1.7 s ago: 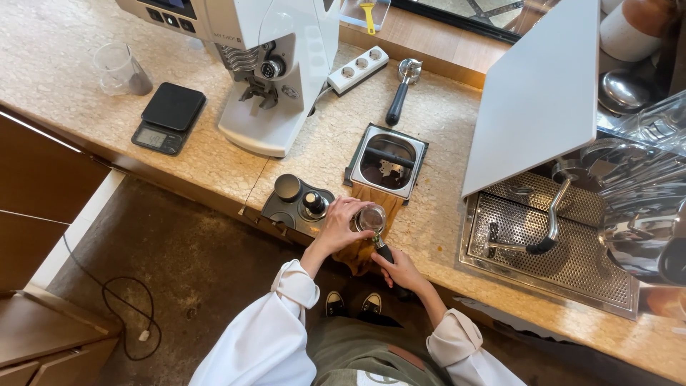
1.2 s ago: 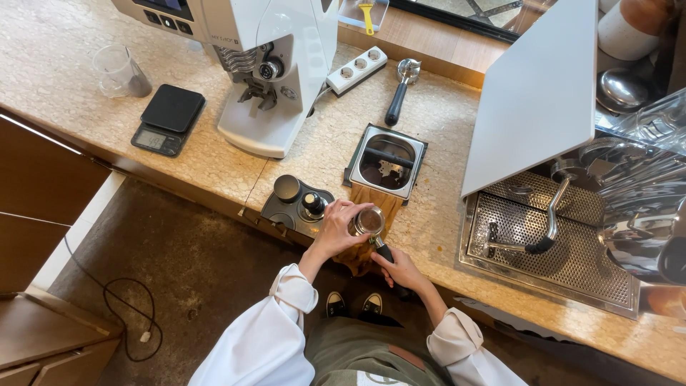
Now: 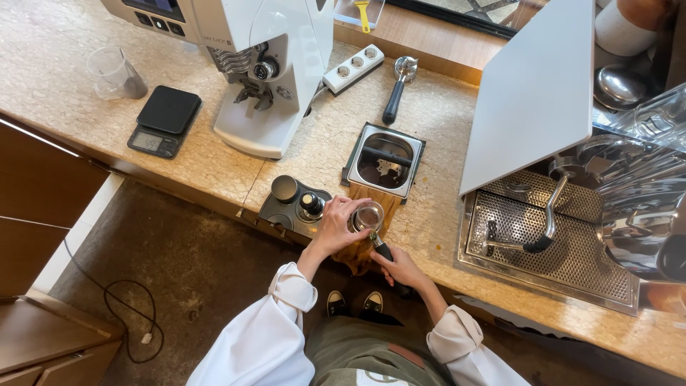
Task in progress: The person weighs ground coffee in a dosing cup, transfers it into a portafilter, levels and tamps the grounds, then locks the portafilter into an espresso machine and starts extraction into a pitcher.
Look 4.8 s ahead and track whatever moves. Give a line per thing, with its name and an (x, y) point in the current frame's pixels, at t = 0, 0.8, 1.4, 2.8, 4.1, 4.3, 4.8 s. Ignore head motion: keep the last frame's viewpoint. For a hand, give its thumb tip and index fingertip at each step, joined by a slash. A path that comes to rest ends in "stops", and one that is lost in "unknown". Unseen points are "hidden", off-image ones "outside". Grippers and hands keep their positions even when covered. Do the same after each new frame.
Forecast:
small clear glass dosing cup: (367, 217) (368, 217) (369, 221) (354, 200) (340, 193) (339, 182) (331, 161)
left hand: (370, 233)/(369, 200) (370, 234)/(373, 201) (374, 237)/(377, 203) (363, 209)/(347, 189) (344, 195)/(341, 180) (353, 193)/(336, 171) (334, 174)/(331, 152)

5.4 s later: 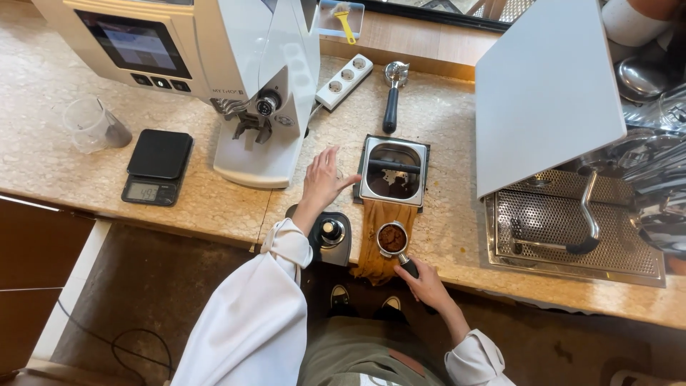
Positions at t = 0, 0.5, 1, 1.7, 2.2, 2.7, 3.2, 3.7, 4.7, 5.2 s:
black-handled portafilter: (401, 256) (406, 266) (406, 265) (404, 261) (401, 260) (358, 272) (326, 267) (295, 261) (289, 285) (299, 287)
left hand: (362, 178)/(339, 149) (423, 237)/(414, 209) (426, 240)/(416, 212) (429, 233)/(419, 213) (383, 208)/(393, 190) (327, 271)/(325, 228) (268, 285)/(282, 294) (339, 297)/(307, 272) (303, 312)/(294, 302) (307, 317)/(298, 308)
right hand: (393, 267)/(404, 279) (391, 268)/(400, 277) (392, 268)/(402, 278) (392, 260)/(401, 270) (392, 273)/(404, 288) (354, 291)/(360, 296) (325, 286)/(325, 264) (291, 282)/(292, 298) (285, 310)/(302, 306) (342, 251)/(345, 254)

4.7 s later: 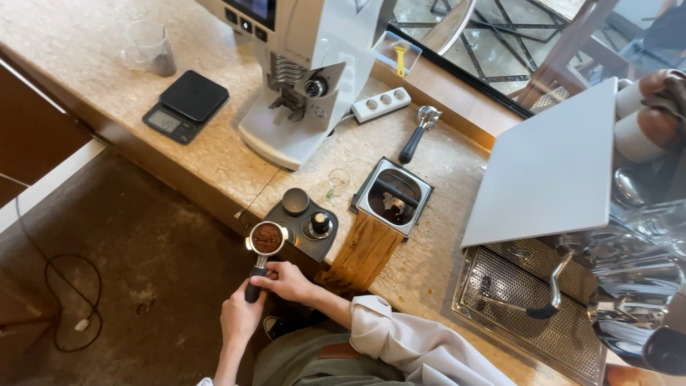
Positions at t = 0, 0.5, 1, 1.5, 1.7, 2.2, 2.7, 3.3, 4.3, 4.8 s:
black-handled portafilter: (262, 259) (269, 267) (276, 253) stops
round black coffee distributor: (295, 200) (295, 200) (295, 200) (300, 203) (300, 205) (287, 231) stops
left hand: (264, 289)/(259, 278) (265, 298)/(259, 287) (273, 284)/(265, 272) (274, 284)/(269, 272) (276, 282)/(272, 271) (275, 282)/(273, 274) (274, 282)/(273, 280) stops
right hand: (250, 280)/(267, 283) (327, 243)/(328, 247) (309, 200)/(307, 194) (316, 212)/(291, 198) (311, 219)/(286, 200) (303, 239)/(274, 226) (292, 245)/(277, 221) (301, 227)/(269, 235) (299, 244)/(269, 230) (271, 242)/(286, 214)

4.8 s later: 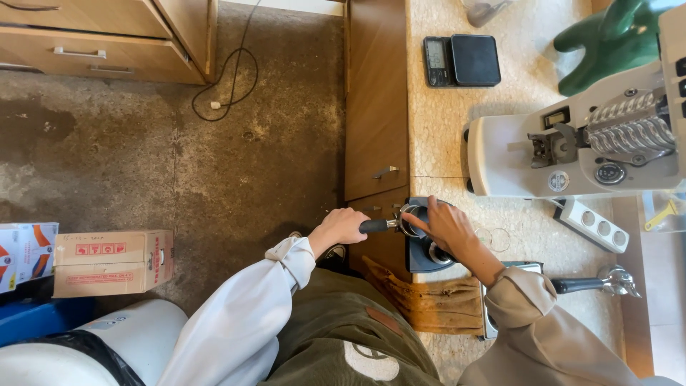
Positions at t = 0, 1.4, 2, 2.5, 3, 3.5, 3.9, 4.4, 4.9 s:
round black coffee distributor: (417, 220) (419, 220) (420, 220) (419, 219) (432, 211) (447, 212) stops
steel tamper with black handle: (441, 253) (441, 253) (441, 253) (441, 253) (441, 253) (441, 253) (440, 250) (412, 219) (409, 218)
right hand: (404, 218)/(433, 212) (424, 247)/(413, 210) (422, 240)/(418, 208) (406, 223)/(439, 221) (421, 228)/(429, 198) (436, 225)/(447, 198) (448, 262)/(450, 245) (421, 231)/(426, 216) (444, 234)/(419, 211)

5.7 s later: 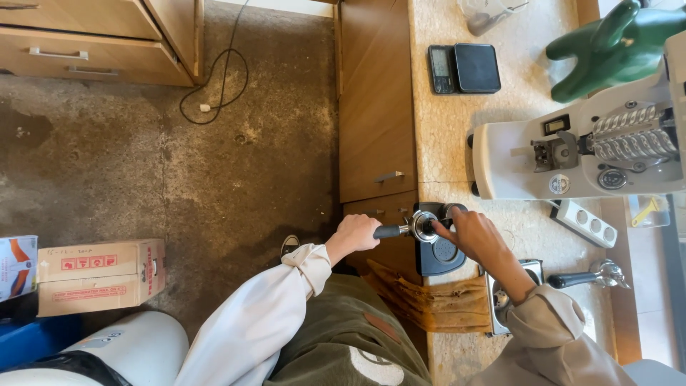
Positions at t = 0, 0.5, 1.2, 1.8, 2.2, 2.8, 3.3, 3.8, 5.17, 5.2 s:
black-handled portafilter: (405, 229) (403, 228) (409, 234) (409, 236) (404, 233) (400, 229) (400, 217) (431, 311) outside outside
steel tamper with black handle: (428, 225) (424, 225) (426, 226) (427, 229) (425, 229) (450, 248) stops
left hand: (374, 239)/(369, 241) (374, 236)/(368, 238) (371, 238)/(369, 239) (372, 240)/(370, 241) (372, 237)/(367, 240) (375, 237)/(367, 239) (365, 235)/(363, 232) (393, 318)/(396, 308) outside outside
right hand: (432, 228)/(457, 226) (429, 237)/(439, 226) (434, 237)/(447, 233) (431, 240)/(444, 233) (433, 237)/(443, 229) (451, 253)/(465, 251) (464, 247)/(472, 269) (427, 310)/(405, 287) outside outside

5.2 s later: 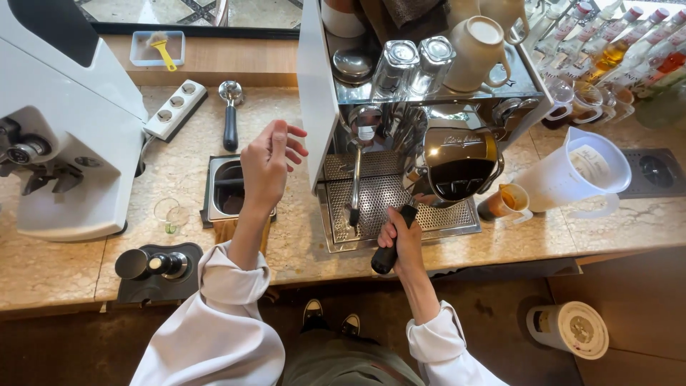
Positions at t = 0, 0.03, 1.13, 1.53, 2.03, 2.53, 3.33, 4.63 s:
black-handled portafilter: (403, 223) (401, 221) (425, 225) (422, 224) (423, 225) (419, 226) (403, 233) (412, 221)
small coffee-stained pitcher: (505, 203) (505, 203) (505, 203) (505, 203) (505, 203) (505, 203) (505, 203) (489, 222)
left hand: (280, 122)/(306, 136) (280, 120)/(306, 135) (356, 105)/(335, 67) (328, 100)/(324, 78) (326, 101)/(324, 78) (335, 78)/(328, 93) (342, 79)/(310, 73) (452, 219)/(444, 237)
right hand: (388, 207)/(395, 224) (387, 205)/(393, 223) (425, 234)/(432, 254) (413, 249)/(439, 254) (426, 249)/(447, 252) (427, 249)/(449, 258) (536, 230)/(534, 230) (511, 228)/(511, 232)

